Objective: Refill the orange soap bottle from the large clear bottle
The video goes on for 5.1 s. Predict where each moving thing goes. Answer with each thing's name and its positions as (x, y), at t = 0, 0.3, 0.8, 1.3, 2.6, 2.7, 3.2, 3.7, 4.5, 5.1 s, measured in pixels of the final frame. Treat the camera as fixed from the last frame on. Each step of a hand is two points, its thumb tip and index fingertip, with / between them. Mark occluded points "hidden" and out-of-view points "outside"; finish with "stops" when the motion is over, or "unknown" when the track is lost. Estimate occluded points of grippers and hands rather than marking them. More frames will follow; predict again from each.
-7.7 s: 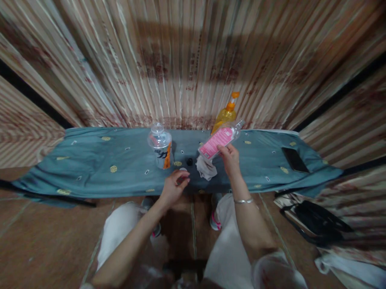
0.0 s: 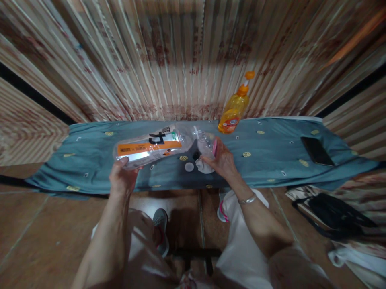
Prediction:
right hand: (201, 156)/(214, 137) (201, 156)/(214, 137) (201, 156)/(214, 138) (201, 156)/(213, 138) (209, 153)/(217, 137) stops

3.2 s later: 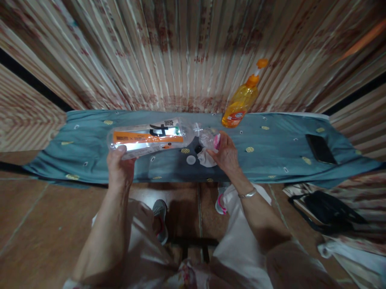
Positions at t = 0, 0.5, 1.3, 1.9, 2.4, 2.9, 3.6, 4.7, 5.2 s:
large clear bottle with orange label: (151, 139) (151, 139) (151, 138) (151, 138) (152, 138) (152, 138) (151, 138) (157, 137) (162, 137)
left hand: (126, 145)/(127, 135) (127, 146)/(123, 132) (126, 145)/(124, 132) (126, 146)/(123, 135) (125, 147)/(123, 137) (124, 147)/(122, 138) (125, 146)/(123, 143) (131, 145)/(129, 136) (136, 144)/(133, 134)

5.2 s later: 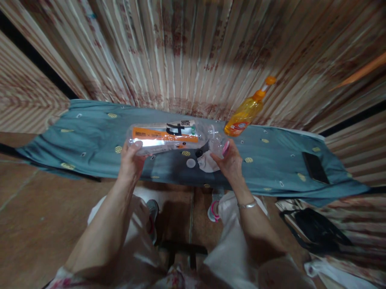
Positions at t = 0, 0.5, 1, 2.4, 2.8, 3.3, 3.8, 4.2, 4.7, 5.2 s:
left hand: (142, 141)/(140, 130) (140, 139)/(144, 133) (141, 138)/(148, 132) (140, 135)/(148, 129) (139, 134)/(147, 128) (140, 134)/(147, 127) (139, 135)/(147, 124) (139, 134)/(146, 124) (139, 135)/(145, 122) (140, 134)/(144, 119)

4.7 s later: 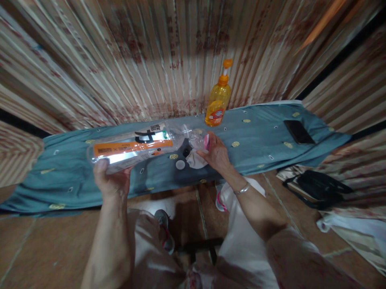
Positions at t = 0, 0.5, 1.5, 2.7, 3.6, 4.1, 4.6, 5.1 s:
left hand: (109, 158)/(115, 143) (109, 158)/(113, 140) (109, 158)/(116, 142) (111, 157)/(111, 135) (111, 153)/(118, 138) (111, 152)/(119, 137) (111, 150)/(119, 135) (111, 149)/(119, 133)

